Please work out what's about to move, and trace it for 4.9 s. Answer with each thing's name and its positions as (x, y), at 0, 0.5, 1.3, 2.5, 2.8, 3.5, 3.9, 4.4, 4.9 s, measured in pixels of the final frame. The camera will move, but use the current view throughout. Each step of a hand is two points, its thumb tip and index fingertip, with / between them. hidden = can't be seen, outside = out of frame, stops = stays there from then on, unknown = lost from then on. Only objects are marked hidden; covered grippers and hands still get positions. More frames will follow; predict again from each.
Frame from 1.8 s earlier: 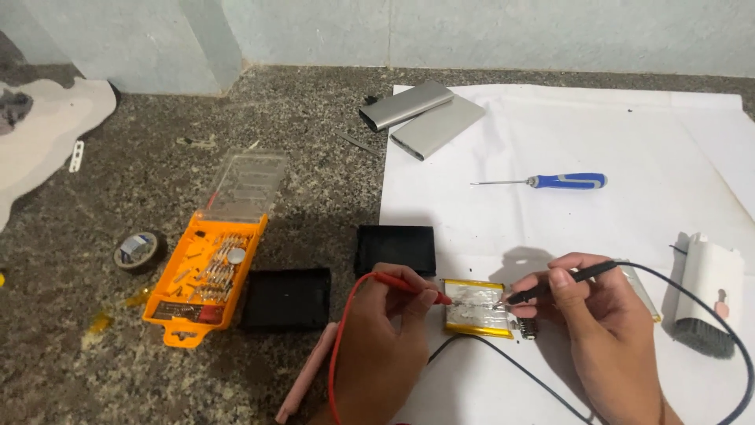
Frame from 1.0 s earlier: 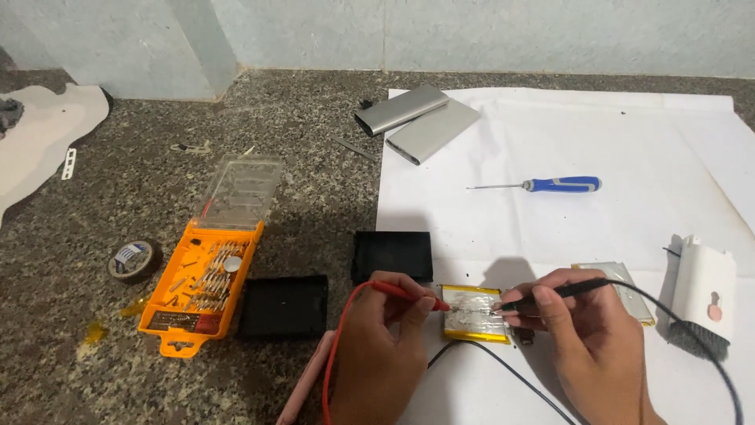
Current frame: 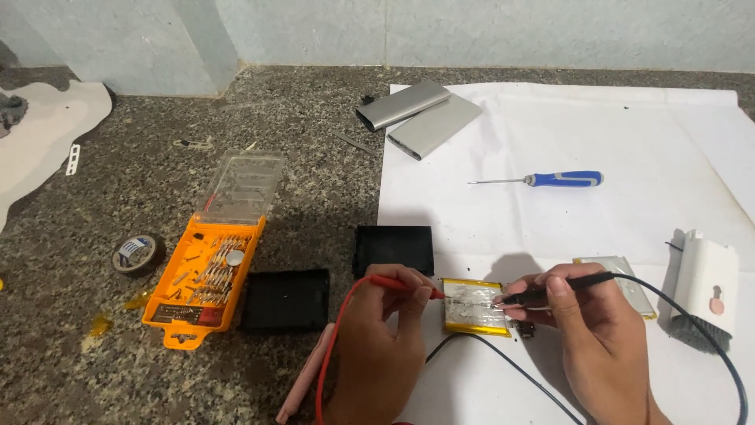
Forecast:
black multimeter probe: (556, 288) (554, 288) (554, 292) (554, 289) (554, 290) (568, 283) (572, 284) (583, 280) (575, 282)
right hand: (558, 283)/(546, 290) (558, 284)/(545, 291) (550, 288)/(540, 296) (550, 286)/(539, 296) (550, 284)/(540, 297) (565, 278)/(551, 286) (569, 277)/(559, 279) (580, 270)/(568, 276) (575, 270)/(565, 279)

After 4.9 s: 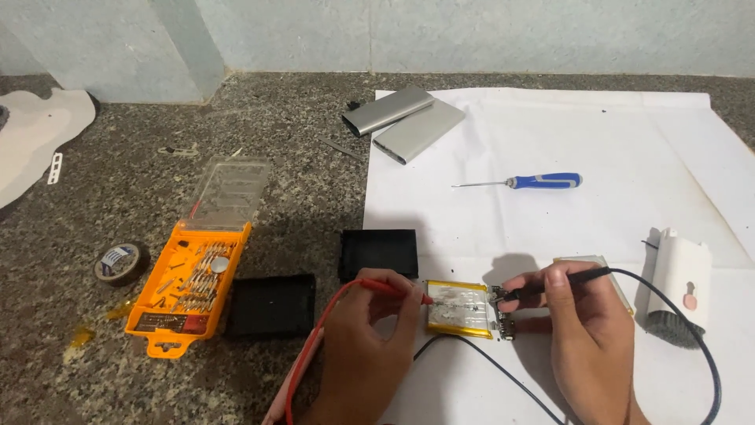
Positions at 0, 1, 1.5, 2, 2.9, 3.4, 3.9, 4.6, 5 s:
black multimeter probe: (554, 283) (538, 289) stops
right hand: (554, 272)/(545, 280) (538, 283)/(526, 295) (527, 290)/(517, 298) stops

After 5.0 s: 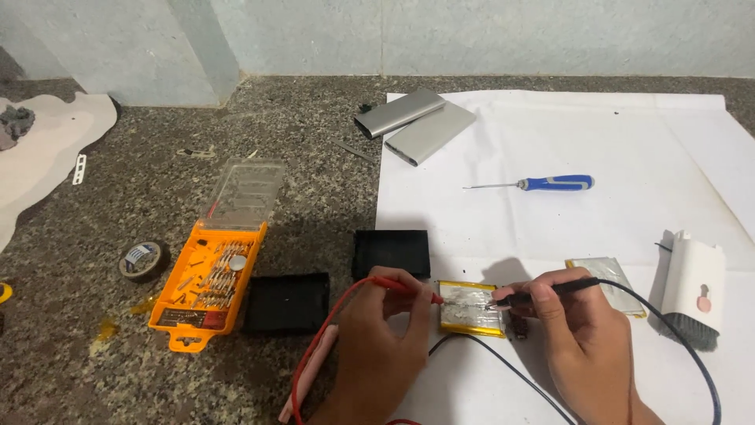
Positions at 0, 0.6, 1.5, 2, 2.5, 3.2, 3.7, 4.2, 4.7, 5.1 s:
red multimeter probe: (406, 289) (405, 289) (398, 288) (398, 287) (400, 284) (398, 284) (398, 285) (398, 286) (378, 292) (388, 292)
black multimeter probe: (547, 292) (549, 290) (583, 284) (572, 282) (577, 276) (579, 277) (584, 278) (552, 285) (565, 287) (535, 311)
left hand: (426, 289)/(422, 291) (421, 291)/(420, 293) (417, 288)/(417, 291) (417, 288)/(416, 290) (418, 286)/(416, 287) (416, 285)/(415, 288) (416, 283)/(415, 290) (417, 285)/(416, 290) (395, 280)/(398, 299) (419, 316)/(403, 305)
right hand: (543, 286)/(532, 298) (546, 286)/(534, 296) (584, 266)/(571, 279) (570, 262)/(559, 283) (576, 257)/(562, 278) (580, 258)/(565, 275) (587, 260)/(572, 273) (552, 278)/(532, 291) (540, 294)/(547, 294) (490, 326)/(516, 312)

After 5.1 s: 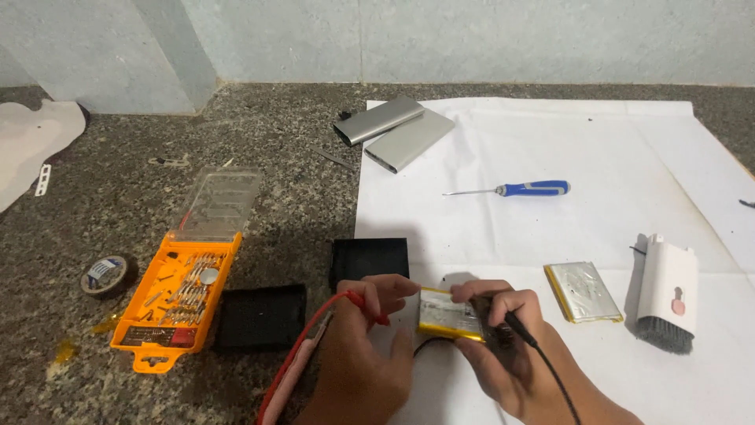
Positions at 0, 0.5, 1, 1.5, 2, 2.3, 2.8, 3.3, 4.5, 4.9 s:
red multimeter probe: (367, 307) (372, 304) (366, 308) (365, 306) (364, 299) (365, 299) (367, 299) (367, 297) (371, 306) (352, 308)
black multimeter probe: (514, 322) (535, 297) (543, 301) (548, 307) (550, 307) (549, 308) (550, 308) (552, 313) (569, 307) (556, 296)
yellow-edged battery with circuit board: (451, 315) (450, 325) (436, 317) (427, 312) (430, 312) (432, 311) (434, 311) (434, 311) (439, 313) (440, 312)
left hand: (399, 330)/(382, 320) (428, 320)/(383, 314) (427, 321)/(382, 321) (415, 336)/(376, 328) (410, 333)/(373, 326) (411, 335)/(374, 327) (416, 332)/(376, 326) (417, 334)/(376, 326) (429, 331)/(383, 337) (398, 309)/(370, 323)
right hand: (471, 338)/(496, 324) (474, 314)/(525, 309) (462, 344)/(529, 309) (475, 333)/(530, 314) (485, 320)/(535, 312) (484, 319)/(532, 315) (487, 318)/(534, 312) (490, 312)/(534, 313) (518, 288)/(553, 304) (540, 277)/(560, 277)

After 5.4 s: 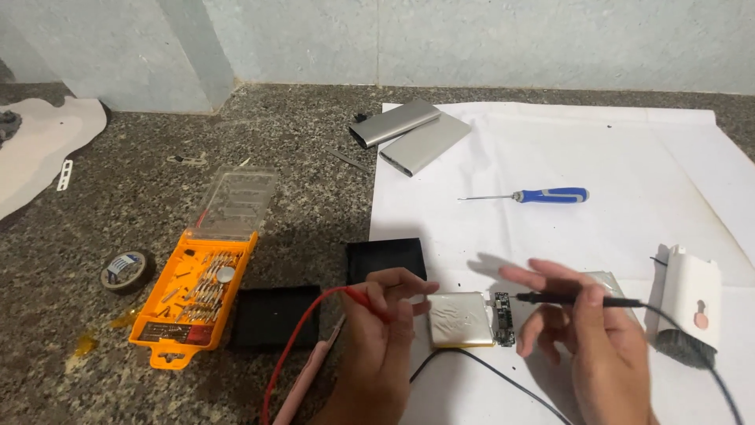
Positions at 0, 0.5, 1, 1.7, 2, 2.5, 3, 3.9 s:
red multimeter probe: (372, 305) (375, 301) (392, 308) (474, 305) (469, 314) (464, 311) (474, 316) (466, 307)
black multimeter probe: (576, 300) (549, 297) (578, 285) (561, 299) (549, 298) stops
yellow-edged battery with circuit board: (460, 320) (460, 320) (460, 320) (475, 321) stops
left hand: (398, 305)/(388, 314) (403, 300)/(391, 304) (418, 309)/(414, 322) (489, 355)/(465, 305) (494, 351)/(462, 321) (493, 358)/(461, 319) (496, 358)/(469, 316) (503, 364)/(465, 319)
right hand: (591, 283)/(532, 266) (563, 279)/(533, 321) (565, 277)/(537, 285) (506, 324)/(525, 308) (509, 321)/(519, 310) (502, 312)/(521, 310) (508, 313)/(516, 317) (499, 306)/(520, 317)

